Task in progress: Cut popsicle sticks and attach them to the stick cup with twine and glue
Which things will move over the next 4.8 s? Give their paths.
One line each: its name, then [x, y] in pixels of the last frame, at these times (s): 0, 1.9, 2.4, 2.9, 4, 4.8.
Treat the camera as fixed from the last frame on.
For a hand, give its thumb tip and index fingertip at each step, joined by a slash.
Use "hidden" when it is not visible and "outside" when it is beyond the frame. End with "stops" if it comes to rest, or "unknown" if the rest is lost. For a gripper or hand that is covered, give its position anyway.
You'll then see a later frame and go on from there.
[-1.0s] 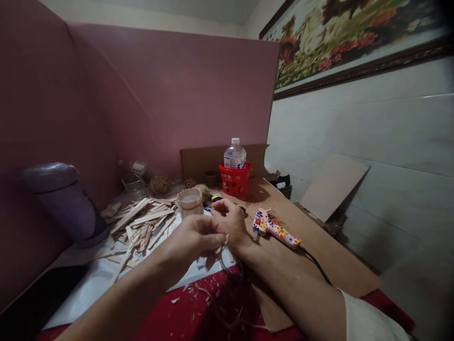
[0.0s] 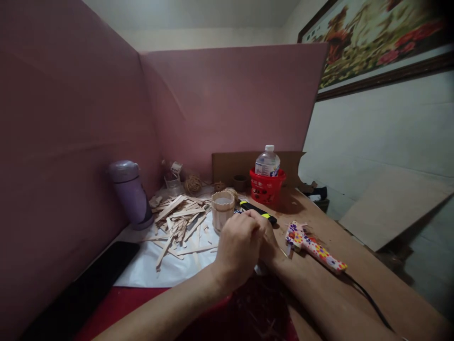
left hand: [262, 226]/[264, 237] [227, 232]/[226, 227] unknown

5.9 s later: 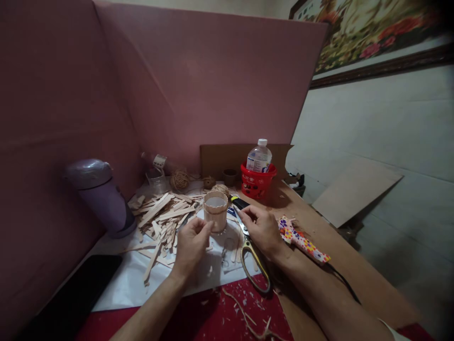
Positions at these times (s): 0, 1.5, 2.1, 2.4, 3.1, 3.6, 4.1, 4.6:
wooden popsicle stick: hidden hidden [164, 202] [163, 193] [230, 218] [235, 241] stops
left hand: [214, 222]/[211, 234] [173, 216]/[177, 215] [165, 216]/[171, 211] [164, 204]/[164, 199] [222, 232]/[222, 227] [237, 235]/[238, 246] [236, 233]/[240, 245] [241, 241]/[236, 245]
right hand: [241, 211]/[240, 219] [243, 227]/[243, 223] [243, 226]/[243, 224] [243, 228]/[243, 223] [245, 209]/[238, 222] [233, 222]/[233, 233] [238, 215]/[238, 226] [233, 219]/[235, 225]

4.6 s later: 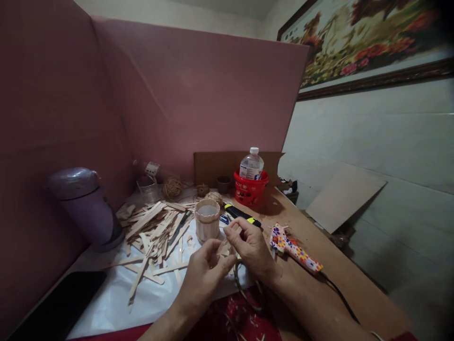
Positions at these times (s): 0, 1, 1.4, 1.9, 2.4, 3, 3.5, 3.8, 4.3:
wooden popsicle stick: [225, 249] [223, 248] [222, 247] [218, 242] [186, 219] [222, 237] [222, 245] [219, 244] [218, 244]
left hand: [233, 252]/[228, 257] [221, 248]/[221, 265] [219, 242]/[219, 260] [212, 235]/[218, 250] [178, 225]/[183, 234] [212, 247]/[216, 259] [227, 248]/[227, 265] [223, 242]/[226, 256] [222, 244]/[221, 260]
right hand: [224, 229]/[227, 235] [225, 227]/[228, 235] [224, 227]/[229, 239] [220, 232]/[225, 240] [227, 225]/[230, 232] [242, 214]/[240, 219] [224, 232]/[224, 227] [223, 231]/[227, 240] [231, 238]/[235, 252]

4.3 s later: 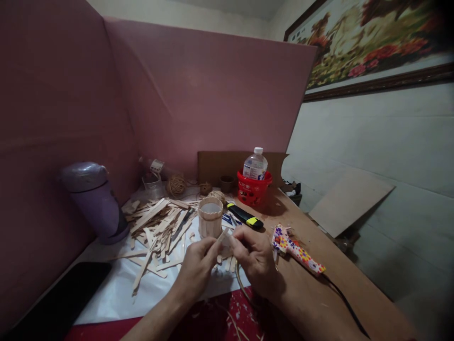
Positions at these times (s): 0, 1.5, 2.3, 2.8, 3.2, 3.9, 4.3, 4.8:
left hand: [224, 241]/[224, 257] [222, 240]/[224, 254] [219, 234]/[221, 248] [226, 242]/[228, 256] [224, 242]/[227, 256] [225, 243]/[226, 258] [229, 246]/[229, 260] [221, 238]/[221, 253]
right hand: [234, 235]/[237, 249] [229, 234]/[222, 235] [235, 226]/[230, 229] [224, 229]/[228, 238] [225, 230]/[228, 239] [227, 234]/[223, 234] [234, 235]/[229, 237] [228, 234]/[223, 236]

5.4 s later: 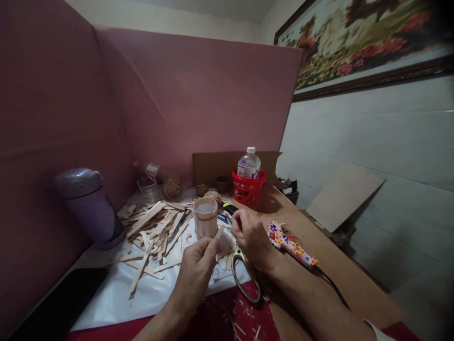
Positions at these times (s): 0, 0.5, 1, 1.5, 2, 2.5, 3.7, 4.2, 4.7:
gold-handled scissors: [240, 262] [240, 262] [240, 262] [240, 262] [240, 262] [240, 262] [254, 256] [233, 266] [198, 281]
wooden popsicle stick: [217, 236] [213, 235] [218, 234] [214, 237] [215, 233] [214, 236] [200, 227] [193, 230] [195, 232]
left hand: [218, 238]/[221, 254] [217, 238]/[218, 253] [218, 241]/[221, 255] [218, 238]/[218, 255] [215, 236]/[219, 252] [218, 241]/[218, 256] [202, 228]/[206, 236] [196, 228]/[198, 242] [197, 228]/[199, 244]
right hand: [234, 221]/[231, 225] [225, 233]/[217, 231] [232, 222]/[228, 226] [222, 233]/[217, 236] [235, 218]/[232, 221] [222, 234]/[218, 237] [249, 272]/[254, 240] unknown

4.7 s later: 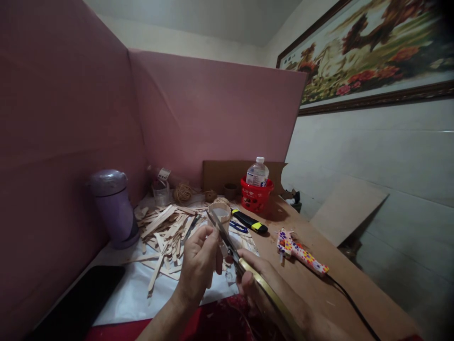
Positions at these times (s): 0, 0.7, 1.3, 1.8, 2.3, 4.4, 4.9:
gold-handled scissors: [241, 262] [243, 257] [241, 257] [246, 256] [239, 257] hidden [255, 241]
left hand: [218, 228]/[220, 243] [223, 230]/[223, 247] [221, 229]/[219, 245] [225, 233]/[224, 249] [218, 234]/[216, 246] [222, 190]/[222, 187] [215, 174]/[212, 172]
right hand: [238, 267]/[232, 273] [233, 276]/[228, 271] [224, 274]/[229, 272] [233, 269]/[224, 264] [223, 274]/[226, 271] unknown

